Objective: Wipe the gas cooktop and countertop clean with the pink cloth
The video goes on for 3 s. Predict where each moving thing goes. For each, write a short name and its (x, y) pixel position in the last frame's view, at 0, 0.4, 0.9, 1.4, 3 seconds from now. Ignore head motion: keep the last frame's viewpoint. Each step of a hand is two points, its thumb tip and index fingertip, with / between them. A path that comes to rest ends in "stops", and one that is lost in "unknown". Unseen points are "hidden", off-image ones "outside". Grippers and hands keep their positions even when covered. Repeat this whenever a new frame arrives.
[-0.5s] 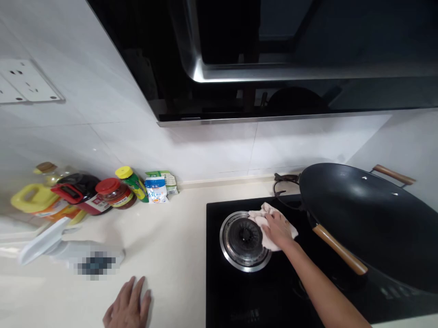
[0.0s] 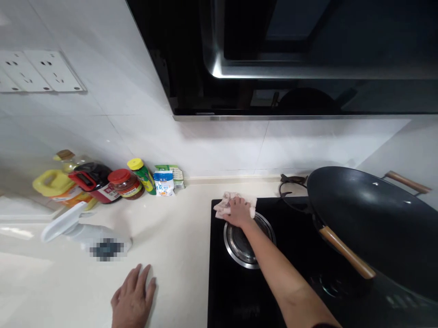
pink cloth: (234, 206) (220, 258) (272, 271) (276, 251) hidden
right hand: (223, 213)/(229, 202) (206, 259)/(212, 259) (259, 249)/(264, 269) (273, 245)/(273, 244) unknown

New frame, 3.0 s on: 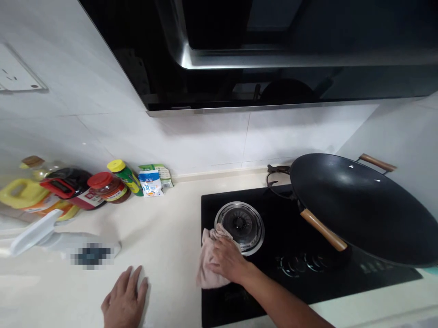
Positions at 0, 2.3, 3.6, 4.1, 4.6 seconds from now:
pink cloth: hidden (248, 188) (193, 283) (201, 222) (236, 196)

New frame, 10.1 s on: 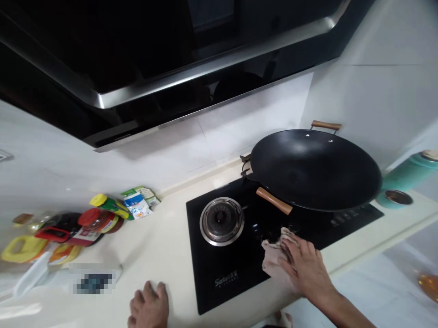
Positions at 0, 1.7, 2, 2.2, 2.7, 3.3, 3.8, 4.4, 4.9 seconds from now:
pink cloth: (281, 258) (276, 214) (265, 227) (259, 234) (240, 255) (259, 207) (285, 219) (324, 236) (242, 284)
right hand: (282, 257)/(281, 243) (278, 231)/(277, 233) unknown

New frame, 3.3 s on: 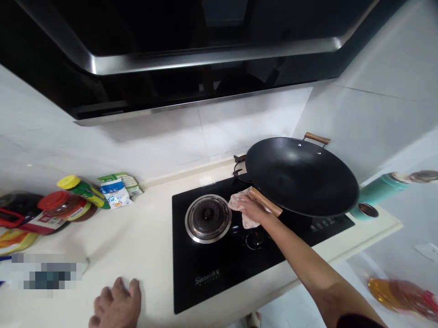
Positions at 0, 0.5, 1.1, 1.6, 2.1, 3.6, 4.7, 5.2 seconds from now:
pink cloth: (246, 208) (270, 221) (303, 240) (221, 282) (216, 273) (182, 259) (163, 263) (154, 317)

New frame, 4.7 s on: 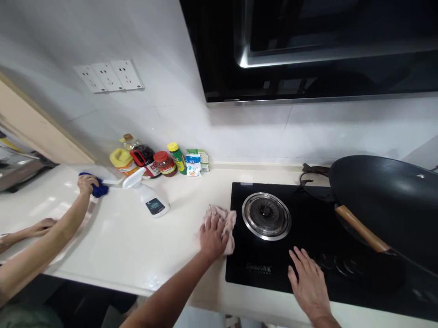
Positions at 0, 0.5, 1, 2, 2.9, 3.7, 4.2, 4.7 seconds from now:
pink cloth: (219, 230) (208, 266) (220, 188) (208, 270) (134, 278) (231, 295) (337, 315) (379, 322)
left hand: (226, 232)/(226, 221) (216, 270)/(220, 251) (228, 190)/(227, 182) (220, 279)/(220, 258) (141, 270)/(121, 279) (245, 291)/(231, 289) unknown
right hand: (291, 267)/(289, 252) (290, 269)/(289, 252) (289, 270)/(287, 253) (293, 269)/(291, 252) (294, 267)/(292, 252) (298, 277)/(290, 262) outside/(334, 312) outside/(390, 324)

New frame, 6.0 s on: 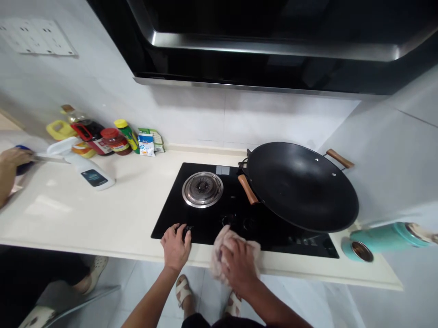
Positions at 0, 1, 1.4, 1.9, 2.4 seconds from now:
pink cloth: (234, 254) (207, 227) (196, 243) (164, 236) (163, 237)
small teal cup: (358, 251) (358, 251) (358, 251) (357, 252) (319, 262)
left hand: (188, 232)/(186, 226) (221, 229)/(216, 213) (203, 249)/(202, 235) (173, 231)/(164, 222) (171, 232)/(164, 223)
right hand: (223, 263)/(223, 248) (340, 284)/(337, 291) (346, 255)/(367, 262) (338, 243)/(353, 252) (309, 263)/(316, 250)

